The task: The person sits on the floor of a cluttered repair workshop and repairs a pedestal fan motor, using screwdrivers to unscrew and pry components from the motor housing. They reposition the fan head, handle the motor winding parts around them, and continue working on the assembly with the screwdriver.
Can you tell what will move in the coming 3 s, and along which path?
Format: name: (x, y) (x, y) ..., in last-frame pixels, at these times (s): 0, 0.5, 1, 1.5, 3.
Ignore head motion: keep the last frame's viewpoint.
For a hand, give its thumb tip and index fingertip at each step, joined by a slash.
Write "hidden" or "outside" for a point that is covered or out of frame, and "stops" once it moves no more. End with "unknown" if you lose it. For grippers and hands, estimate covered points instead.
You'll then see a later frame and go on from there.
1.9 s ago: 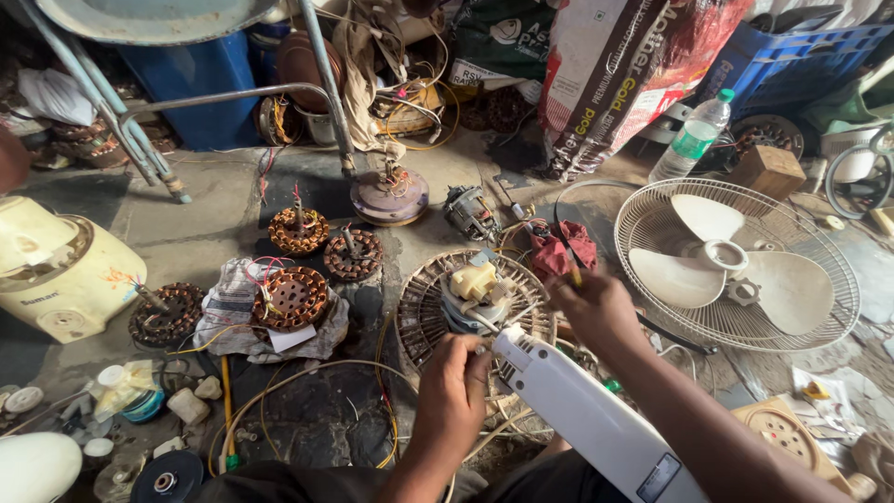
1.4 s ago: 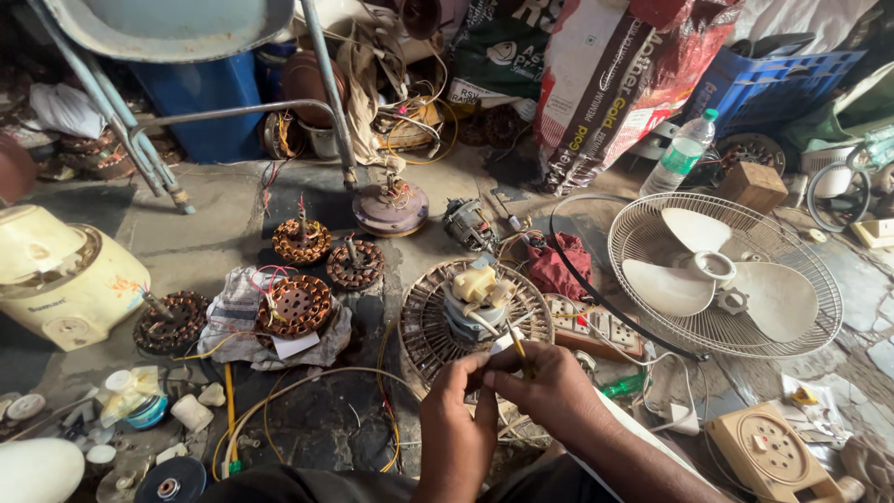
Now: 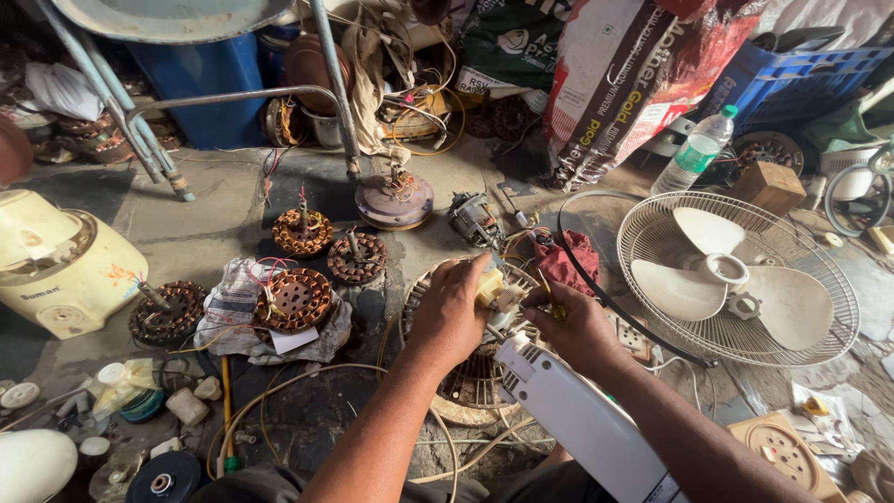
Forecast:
left hand: (482, 315)/(484, 254) (481, 314)/(484, 253) (484, 315)/(483, 253) (480, 313)/(485, 253) (447, 296)/(457, 286)
right hand: (525, 315)/(528, 306) (524, 311)/(528, 301) (516, 314)/(531, 312) (513, 309)/(528, 302) (589, 463)/(588, 367)

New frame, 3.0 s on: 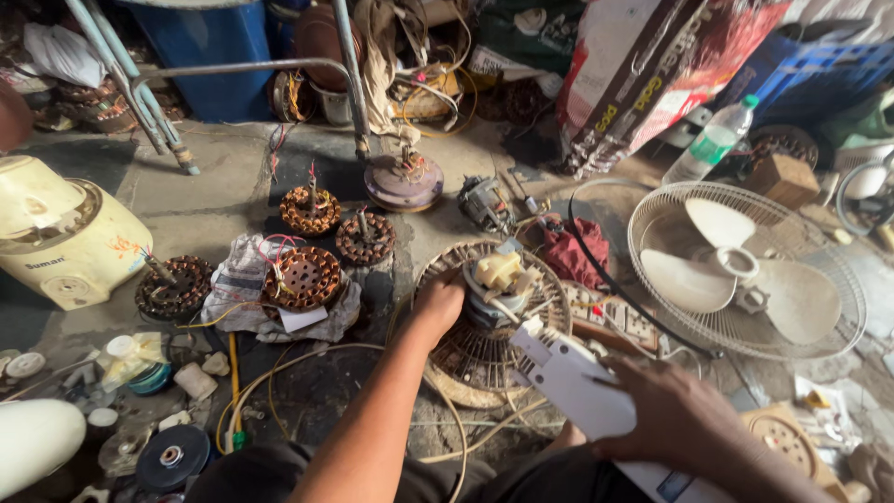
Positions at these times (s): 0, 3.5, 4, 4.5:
green-handled screwdriver: hidden hidden (543, 362) (590, 345)
right hand: (600, 449)/(601, 355) (752, 405)/(743, 379) (568, 372)/(562, 360) (589, 363)/(575, 321)

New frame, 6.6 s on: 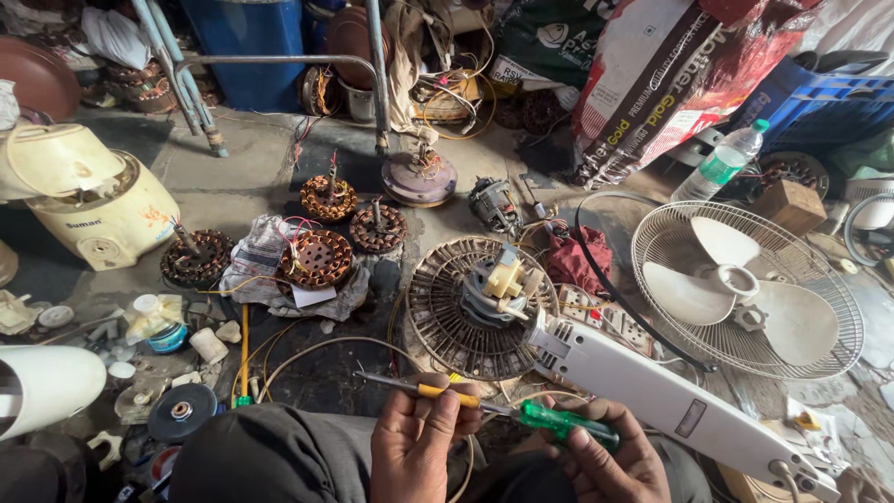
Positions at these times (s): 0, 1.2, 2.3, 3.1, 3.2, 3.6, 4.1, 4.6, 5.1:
green-handled screwdriver: (548, 419) (514, 428) (577, 268) (550, 263) (538, 257) (527, 259) (528, 263) (536, 267) (524, 274)
yellow-sleeved screwdriver shaft: (440, 394) (432, 389) (532, 284) (514, 284) (512, 278) (506, 279) (509, 281) (513, 285) hidden
left hand: (447, 396)/(449, 383) (445, 391)/(444, 391) (493, 323)/(487, 313) (515, 312)/(503, 324) (517, 310)/(502, 322) (515, 311)/(503, 322) (514, 309)/(509, 324) (513, 310)/(506, 322) (496, 317)/(494, 327)
right hand: (585, 439)/(590, 414) (547, 446)/(546, 421) (584, 276)/(609, 221) (542, 265)/(561, 222) (533, 258)/(543, 215) (516, 255)/(520, 230) (523, 266)/(515, 244) (535, 277)/(521, 248) (521, 291)/(514, 254)

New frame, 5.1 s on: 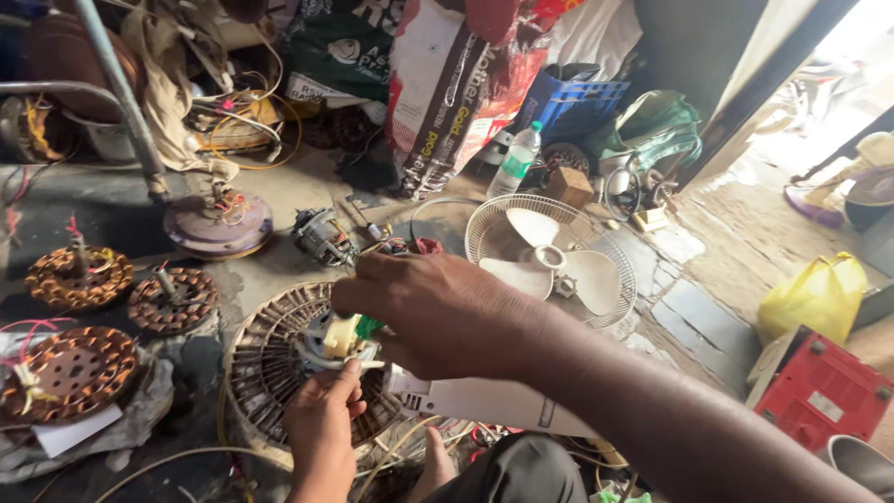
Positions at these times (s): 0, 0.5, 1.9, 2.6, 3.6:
white fan body with exposed motor and rear grille: (342, 352) (337, 352) (358, 337) stops
green-handled screwdriver: (367, 327) (359, 328) (372, 330) (494, 443) (396, 408)
yellow-sleeved screwdriver shaft: hidden hidden (348, 348) (496, 489) (437, 498)
left hand: (353, 363)/(353, 375) (352, 364)/(353, 376) (367, 354)/(368, 364) (337, 356)/(358, 364) (344, 366)/(357, 366)
right hand: (369, 347)/(350, 307) (363, 340)/(342, 314) (366, 344)/(338, 307) (477, 369)/(467, 345) (366, 405)/(357, 371)

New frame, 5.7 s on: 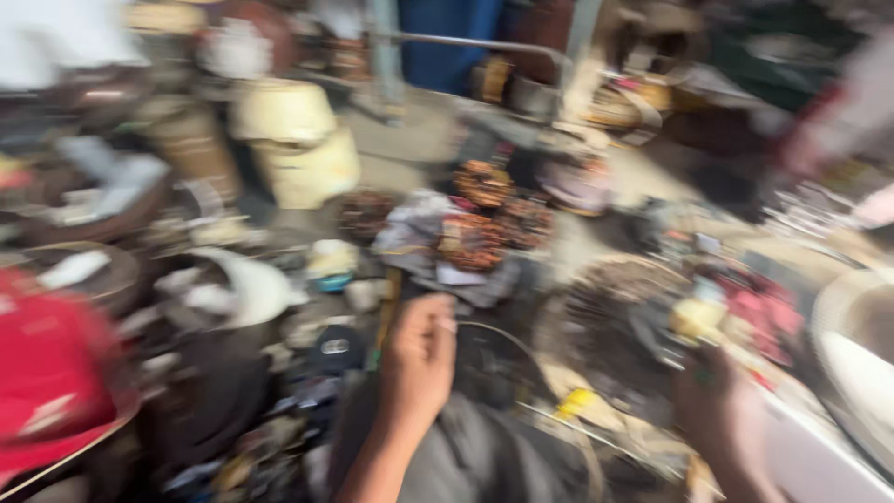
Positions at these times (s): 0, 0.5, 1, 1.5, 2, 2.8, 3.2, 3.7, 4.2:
white fan body with exposed motor and rear grille: (684, 333) (662, 340) (672, 338) (670, 340) (674, 341) stops
green-handled screwdriver: hidden (687, 393) (727, 420) outside (798, 352) (765, 424) (715, 401) (726, 401) (722, 407)
yellow-sleeved screwdriver shaft: hidden hidden (692, 497) (806, 462) (743, 353) outside hidden hidden hidden
left hand: (439, 328)/(438, 312) (645, 375)/(650, 351) (643, 399)/(652, 396) (610, 334)/(613, 311) (650, 376)/(631, 308) (664, 395)/(663, 393) (675, 404)/(680, 399) (668, 391)/(683, 384) (680, 375)/(679, 380)
right hand: (690, 378)/(695, 370) (670, 375)/(676, 365) (714, 389)/(721, 372) outside outside (722, 385)/(730, 374) (685, 388)/(695, 384) (693, 396)/(699, 388) (693, 395)/(710, 389)

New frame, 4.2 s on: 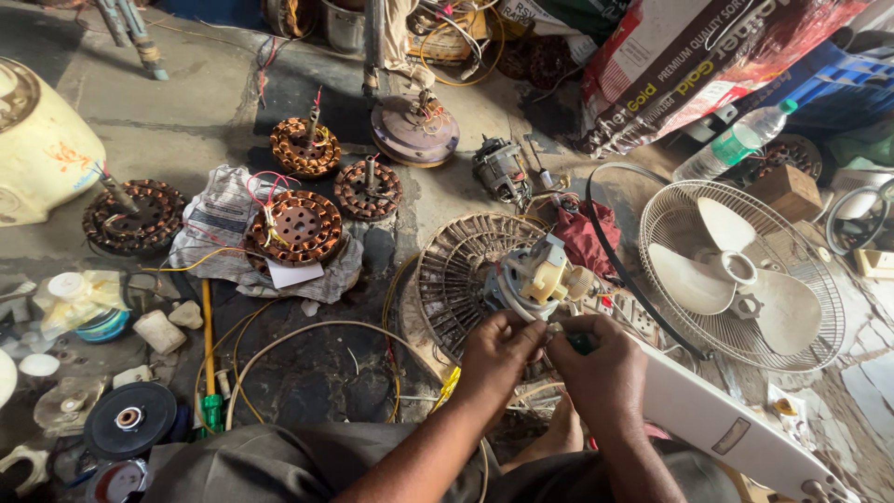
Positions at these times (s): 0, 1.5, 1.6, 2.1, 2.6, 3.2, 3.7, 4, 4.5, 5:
green-handled screwdriver: (580, 344) hidden (668, 322) (628, 291) (624, 288) (623, 293) (614, 280) (611, 286) (620, 287) (628, 280)
yellow-sleeved screwdriver shaft: hidden hidden (624, 332) (593, 301) (591, 299) (590, 300) (585, 294) (581, 296) (581, 296) hidden
left hand: (542, 325)/(541, 327) (325, 334)/(335, 322) (463, 357)/(466, 343) (523, 336)/(487, 270) (519, 332)/(484, 267) (520, 331)/(484, 268) (535, 332)/(487, 264) (534, 330)/(494, 263) (532, 323)/(494, 263) (532, 330)/(496, 262)

